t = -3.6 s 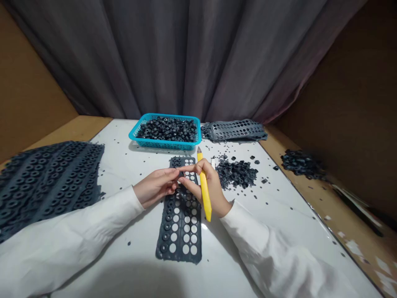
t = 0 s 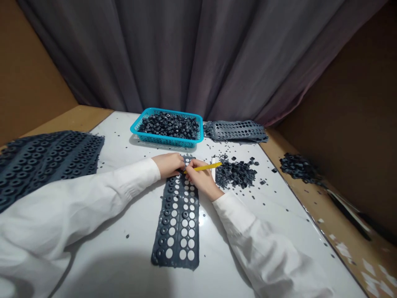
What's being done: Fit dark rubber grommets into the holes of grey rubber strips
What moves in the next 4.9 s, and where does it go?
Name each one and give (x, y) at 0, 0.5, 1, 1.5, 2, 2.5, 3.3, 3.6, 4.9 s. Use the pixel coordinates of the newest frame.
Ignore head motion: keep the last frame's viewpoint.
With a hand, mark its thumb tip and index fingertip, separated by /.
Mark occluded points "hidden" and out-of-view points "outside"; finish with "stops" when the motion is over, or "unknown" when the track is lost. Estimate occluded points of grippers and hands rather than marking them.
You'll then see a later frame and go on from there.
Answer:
yellow craft knife: (206, 167) (210, 164) (205, 164) (203, 163) (205, 159) (204, 159) (204, 160) (204, 160) (207, 160)
left hand: (179, 173)/(181, 173) (174, 149)/(172, 151) (178, 168)/(181, 167) (182, 164)/(181, 167) (177, 158)/(178, 157) (179, 163)/(181, 163) (181, 160)/(180, 162) (180, 149)/(178, 148) (178, 121)/(179, 116)
right hand: (188, 168)/(190, 172) (191, 163)/(192, 167) (189, 163)/(190, 167) (187, 165)/(189, 168) (189, 159)/(190, 162) (188, 160)/(189, 163) (187, 161)/(189, 164) (187, 161)/(189, 164) (192, 158)/(192, 159)

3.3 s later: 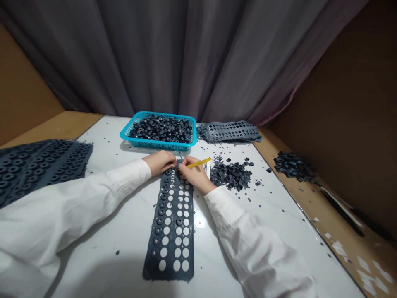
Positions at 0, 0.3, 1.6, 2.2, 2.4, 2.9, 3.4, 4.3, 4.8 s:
left hand: (174, 165)/(174, 167) (172, 154)/(171, 153) (169, 125)/(171, 119) (174, 166)/(176, 165) (174, 164)/(174, 166) (171, 152)/(169, 153) (185, 139)/(181, 141) (168, 164)/(172, 163) (169, 159)/(169, 162)

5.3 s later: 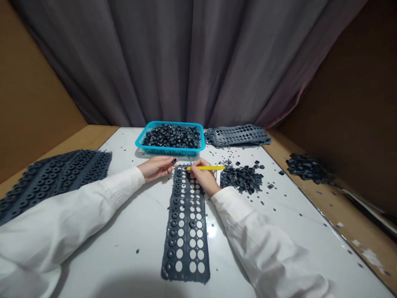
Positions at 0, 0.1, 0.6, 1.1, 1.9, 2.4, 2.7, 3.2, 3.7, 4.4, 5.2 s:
yellow craft knife: (207, 168) (206, 168) (205, 169) (204, 169) (208, 170) (206, 173) (205, 172) (205, 173) (205, 174) (204, 173) (208, 177)
left hand: (176, 159)/(177, 162) (176, 158)/(177, 162) (175, 166)/(177, 164) (176, 172)/(182, 172) (176, 167)/(176, 166) (179, 179)/(182, 178) (178, 178)/(180, 179) (176, 164)/(175, 163) (179, 167)/(177, 170) (177, 181)/(181, 183) (173, 175)/(173, 177)
right hand: (192, 167)/(194, 168) (192, 167)/(194, 168) (190, 170)/(192, 171) (189, 170)/(192, 172) (190, 171)/(194, 172) (189, 174)/(193, 175) (188, 174)/(192, 176) (189, 174)/(193, 175) (189, 177)/(192, 178) (188, 177)/(193, 178) (191, 179)/(195, 180)

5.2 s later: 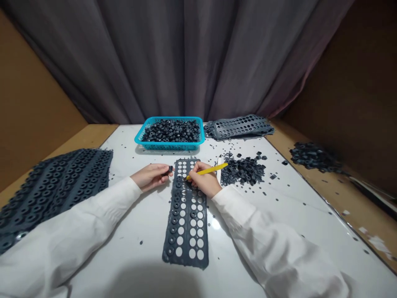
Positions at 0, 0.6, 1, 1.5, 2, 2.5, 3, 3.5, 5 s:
yellow craft knife: (208, 171) (207, 173) (206, 173) (206, 173) (207, 185) (212, 185) (212, 184) (206, 182) (208, 187)
handful of dark rubber grommets: hidden hidden hidden hidden hidden hidden (159, 247) (171, 181) hidden
left hand: (172, 170)/(173, 172) (178, 168)/(170, 172) (178, 180)/(180, 180) (171, 148)/(170, 148) (171, 181)/(175, 181) (173, 263)/(177, 260) (175, 246)/(176, 255) (178, 187)/(182, 183) (183, 131)/(182, 132)
right hand: (190, 173)/(194, 174) (189, 175)/(193, 177) (188, 176)/(193, 178) (189, 176)/(193, 177) (189, 186)/(193, 188) (193, 174)/(192, 175) (193, 178)/(194, 182) (190, 183)/(191, 185) (190, 178)/(191, 182)

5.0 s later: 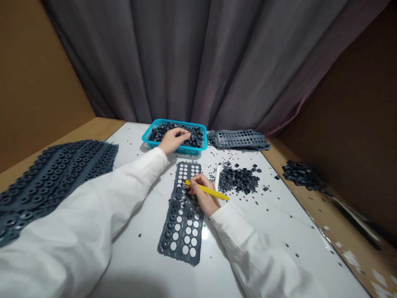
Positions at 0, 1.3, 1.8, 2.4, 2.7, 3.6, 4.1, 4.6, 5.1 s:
yellow craft knife: (208, 190) (208, 188) (208, 187) (208, 186) (208, 189) (209, 198) (243, 183) (230, 188) (210, 191)
left hand: (190, 136)/(189, 137) (177, 207)/(180, 209) (177, 190)/(183, 191) (181, 189)/(180, 194) (174, 168)/(174, 169) (179, 177)/(176, 181) (168, 289)/(174, 267) (183, 259)/(185, 266) (177, 198)/(180, 199)
right hand: (192, 180)/(192, 184) (188, 187)/(192, 187) (187, 189)/(192, 190) (186, 188)/(192, 190) (187, 190)/(192, 191) (192, 180)/(193, 181) (237, 170)/(249, 171) (222, 167)/(227, 172) (192, 189)/(190, 193)

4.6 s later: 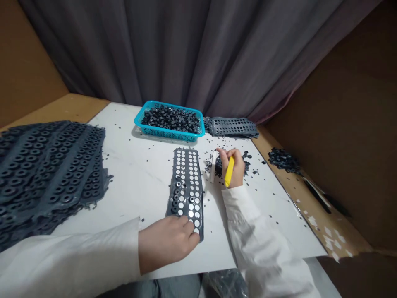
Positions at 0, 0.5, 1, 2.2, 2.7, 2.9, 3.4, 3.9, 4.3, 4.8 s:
yellow craft knife: (230, 171) (210, 175) (206, 178) (211, 183) (210, 183) (209, 184) (207, 185) (214, 186) (209, 196) (209, 195)
dark rubber grommet: hidden hidden hidden hidden hidden hidden hidden (174, 169) (180, 175) (185, 178)
left hand: (188, 236)/(189, 242) (179, 183)/(182, 184) (177, 183)/(183, 185) (168, 172)/(175, 166) (176, 191)/(182, 187) (176, 190)/(184, 189) (180, 185)/(182, 189) (175, 168)/(176, 169) (180, 177)/(182, 176) (183, 176)/(185, 183)
right hand: (223, 153)/(227, 157) (193, 174)/(190, 178) (189, 178)/(187, 183) (192, 182)/(190, 187) (191, 183)/(188, 187) (190, 184)/(187, 188) (189, 184)/(188, 190) (192, 181)/(189, 185) (192, 178)/(195, 181) (190, 178)/(203, 177)

